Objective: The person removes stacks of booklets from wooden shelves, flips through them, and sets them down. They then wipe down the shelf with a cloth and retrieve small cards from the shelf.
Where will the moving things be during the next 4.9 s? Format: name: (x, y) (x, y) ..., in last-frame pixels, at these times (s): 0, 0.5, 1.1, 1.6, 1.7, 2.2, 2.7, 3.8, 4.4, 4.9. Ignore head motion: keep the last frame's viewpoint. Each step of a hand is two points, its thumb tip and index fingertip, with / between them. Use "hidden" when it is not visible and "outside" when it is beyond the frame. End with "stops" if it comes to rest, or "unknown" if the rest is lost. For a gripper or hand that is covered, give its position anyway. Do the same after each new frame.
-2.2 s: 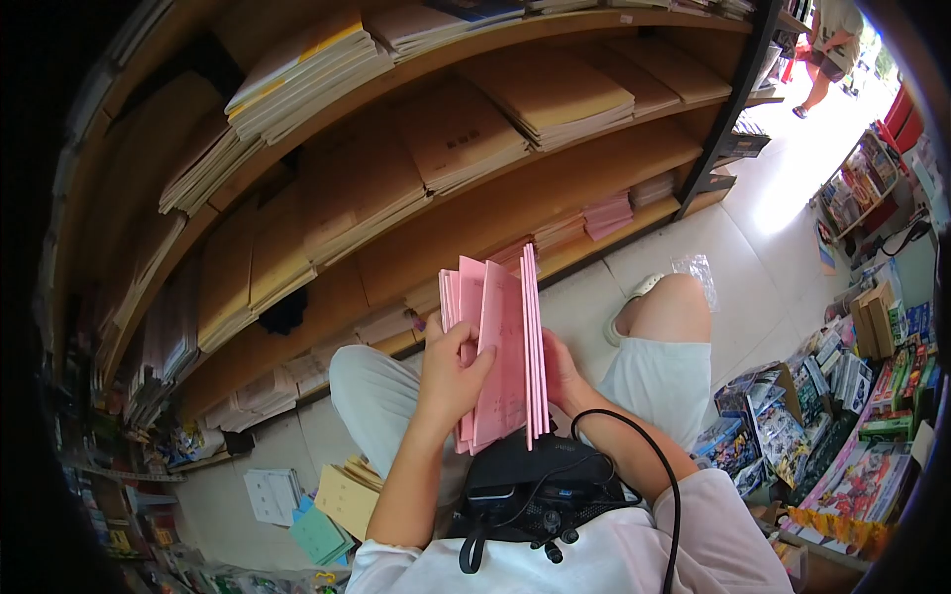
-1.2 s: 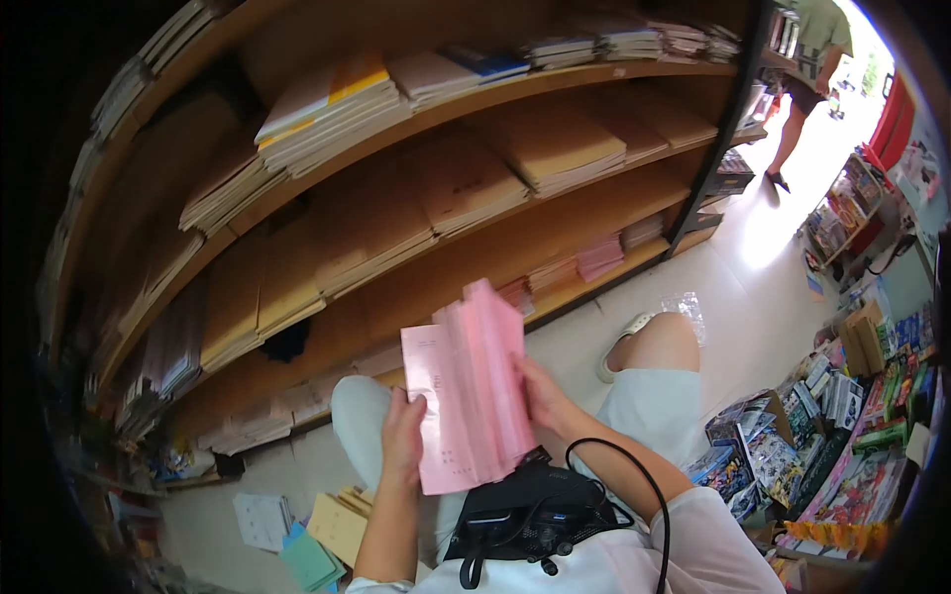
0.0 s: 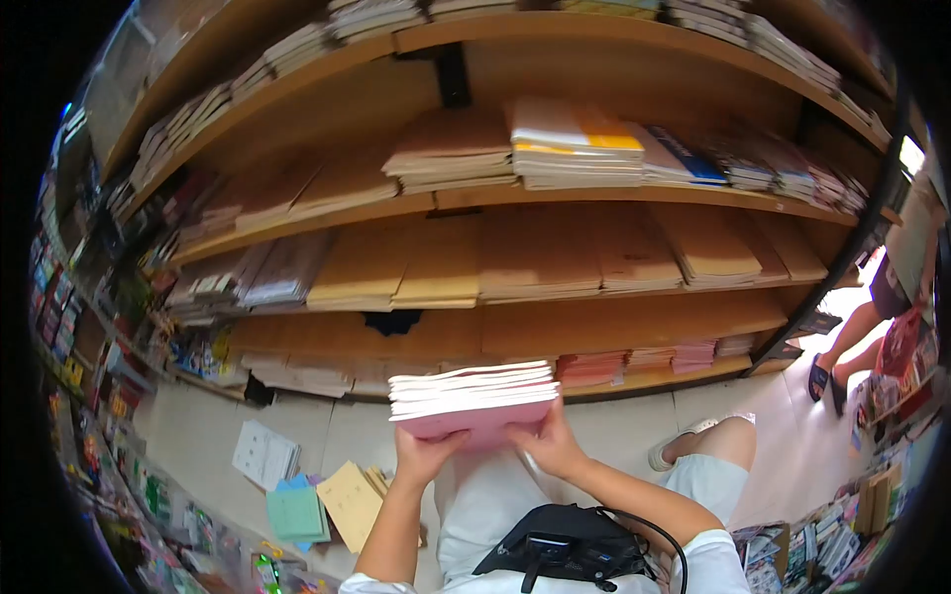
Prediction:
stack of pink booklets: (475, 408) (409, 405) (334, 501) (350, 508) (350, 508) (330, 493) stops
left hand: (466, 432)/(445, 399) (404, 431)/(378, 402) (325, 509)/(329, 505) (345, 511)/(342, 518) (344, 510)/(333, 522) (363, 414)/(340, 405) (392, 436)/(380, 420) (370, 425)/(367, 423) (394, 491)/(388, 480) (403, 330)/(385, 311)
right hand: (506, 430)/(526, 385) (443, 402)/(443, 361) (569, 386)/(572, 382) (592, 420)/(596, 415) (596, 420)/(600, 416) (575, 407)/(574, 406) (583, 406)/(583, 401) (566, 424)/(567, 422) (577, 424)/(579, 421) (592, 431)/(594, 430)

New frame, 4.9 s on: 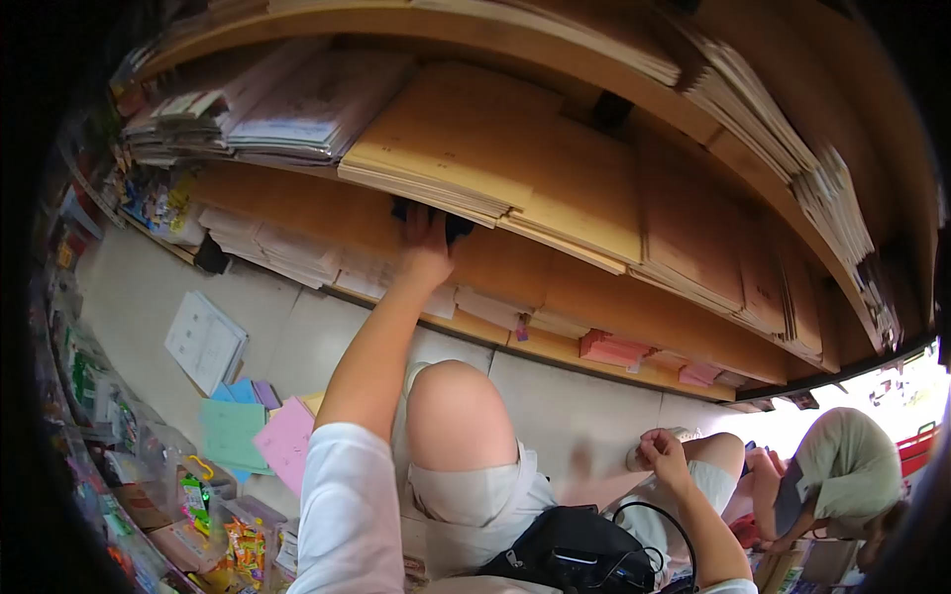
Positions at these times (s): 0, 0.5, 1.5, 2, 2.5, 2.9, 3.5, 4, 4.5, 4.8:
blue cloth: (431, 220) (525, 277) (707, 349) (611, 315) (703, 311) (567, 205) (517, 186) (363, 146) (359, 221) (535, 243)
left hand: (454, 243)/(438, 210) (529, 289)/(527, 262) (560, 289)/(553, 276) (535, 294)/(527, 289) (505, 343)/(492, 322) (452, 385)/(443, 349) (395, 374)/(401, 343) (345, 370)/(356, 341) (367, 369)/(361, 332) (358, 383)/(349, 341)
right hand: (643, 442)/(643, 441) (601, 366)/(603, 356) (698, 345)/(712, 334) (620, 313)/(615, 306) (683, 277)/(694, 268) (548, 216)/(567, 206) (490, 177)/(516, 177) (341, 153)/(364, 143) (357, 244)/(357, 216) (518, 248)/(540, 229)

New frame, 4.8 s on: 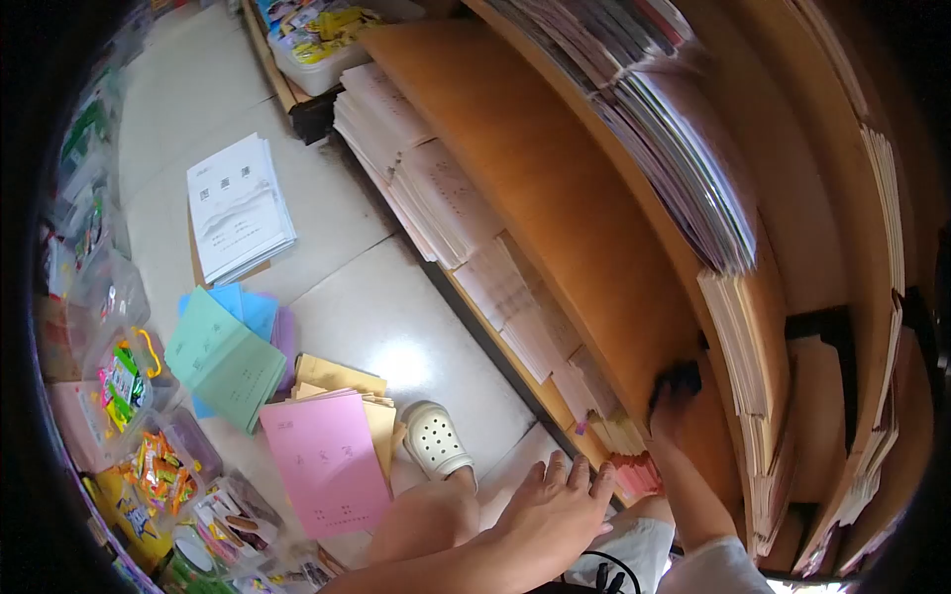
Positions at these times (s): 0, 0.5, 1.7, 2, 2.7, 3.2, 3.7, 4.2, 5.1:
blue cloth: (676, 386) (623, 333) (712, 514) (719, 544) (733, 503) (735, 491) (733, 498) hidden hidden
left hand: (605, 521)/(605, 467) (642, 508)/(641, 464) (682, 495)/(694, 479) (675, 492)/(684, 478) (669, 487)/(670, 478) (682, 500)/(691, 484) (681, 496)/(685, 481) (688, 504)/(694, 493) (686, 502)/(693, 490)
right hand: (666, 383)/(684, 376) (609, 362)/(629, 333) (708, 517)/(718, 509) (718, 540)/(723, 545) (685, 528)/(686, 525) (732, 500)/(733, 500) (730, 503)/(732, 501) (734, 518)/(734, 518) (736, 526)/(736, 526)

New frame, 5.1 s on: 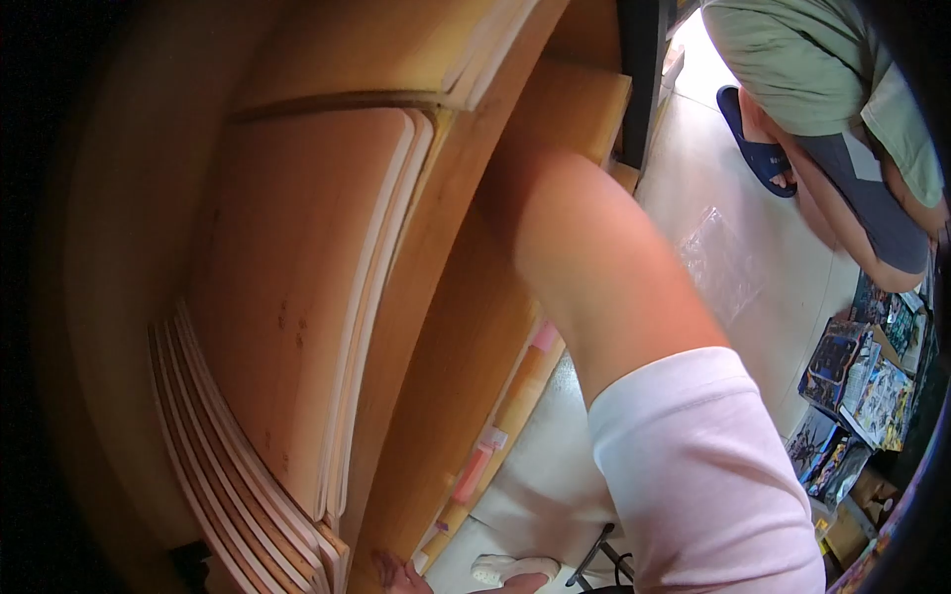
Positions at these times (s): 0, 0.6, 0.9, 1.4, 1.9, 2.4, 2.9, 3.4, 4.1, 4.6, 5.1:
blue cloth: hidden (526, 74) (540, 167) (386, 567) outside outside outside outside outside outside outside
left hand: (408, 565)/(391, 555) (408, 565)/(391, 555) (407, 566)/(390, 556) outside outside outside outside outside outside outside outside
right hand: (470, 72)/(475, 59) (543, 64)/(552, 49) (547, 195)/(542, 161) (400, 579)/(376, 564) outside outside outside outside outside outside outside

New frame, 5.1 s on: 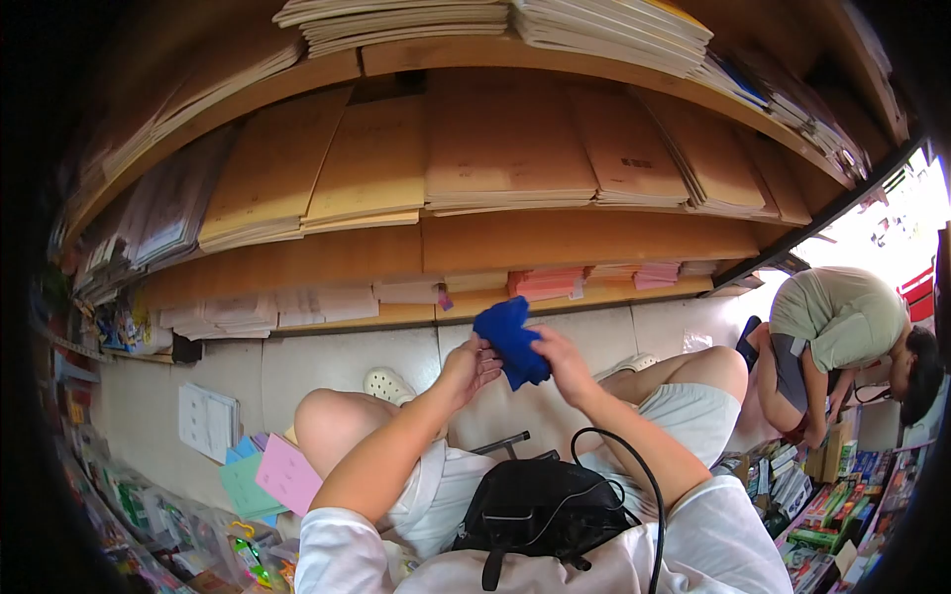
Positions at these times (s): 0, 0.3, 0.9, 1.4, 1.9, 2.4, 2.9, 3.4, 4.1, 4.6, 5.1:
blue cloth: (511, 340) (460, 340) (439, 326) (477, 331) (516, 337) (571, 227) (445, 246) (478, 218) (567, 202) (422, 172) (392, 182)
left hand: (473, 332)/(495, 341) (441, 322)/(461, 323) (428, 309)/(455, 305) (472, 323)/(482, 311) (487, 339)/(488, 336) (499, 347)/(498, 345) (490, 360)/(486, 357) (491, 378)/(484, 368) (440, 399)/(440, 379) (377, 385)/(378, 366) (370, 383)/(370, 363)
right hand: (535, 344)/(519, 335) (444, 416)/(433, 385) (461, 355)/(457, 335) (492, 342)/(501, 322) (519, 346)/(516, 333) (578, 255)/(581, 234) (479, 277)/(469, 263) (493, 237)/(493, 227) (569, 203)/(577, 186) (423, 174)/(436, 159) (404, 190)/(412, 174)

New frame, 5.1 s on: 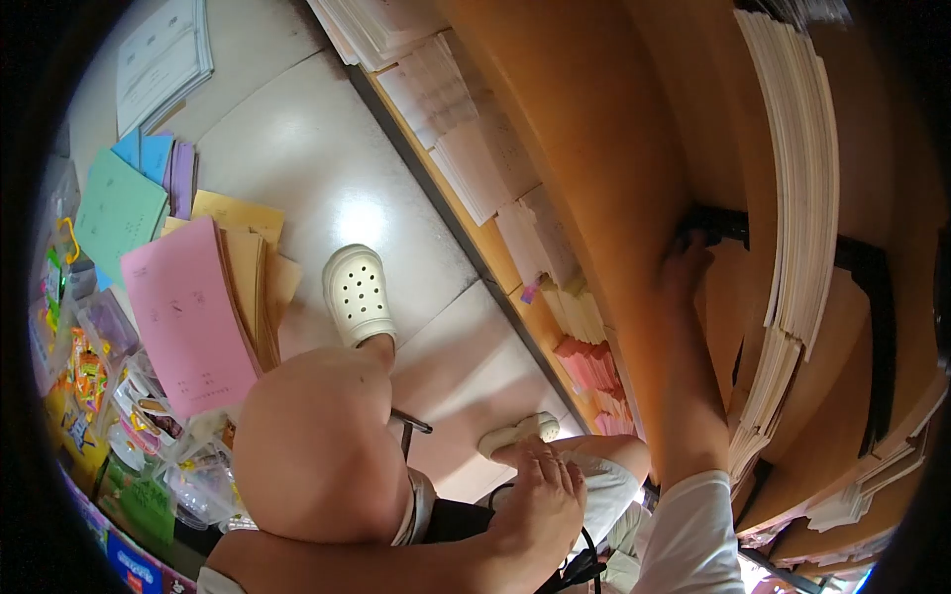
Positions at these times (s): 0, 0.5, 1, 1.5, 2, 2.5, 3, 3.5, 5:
blue cloth: (695, 232) (690, 156) (506, 1) (564, 205) (683, 227) (582, 49) (599, 72) (651, 112) (651, 112)
left hand: (556, 487)/(557, 442) (529, 464)/(529, 410) (511, 416)/(511, 363) (518, 408)/(525, 367) (511, 407)/(518, 368) (552, 364)/(555, 302) (603, 171)/(614, 142) (629, 259)/(624, 208) (362, 585)/(362, 573)
right hand: (679, 237)/(691, 233) (674, 139)/(685, 140) (526, 39)/(529, 23) (629, 211)/(603, 173) (666, 253)/(680, 237) (563, 87)/(574, 65) (645, 393)/(652, 374) (566, 465)/(567, 462) (561, 482)/(559, 476)

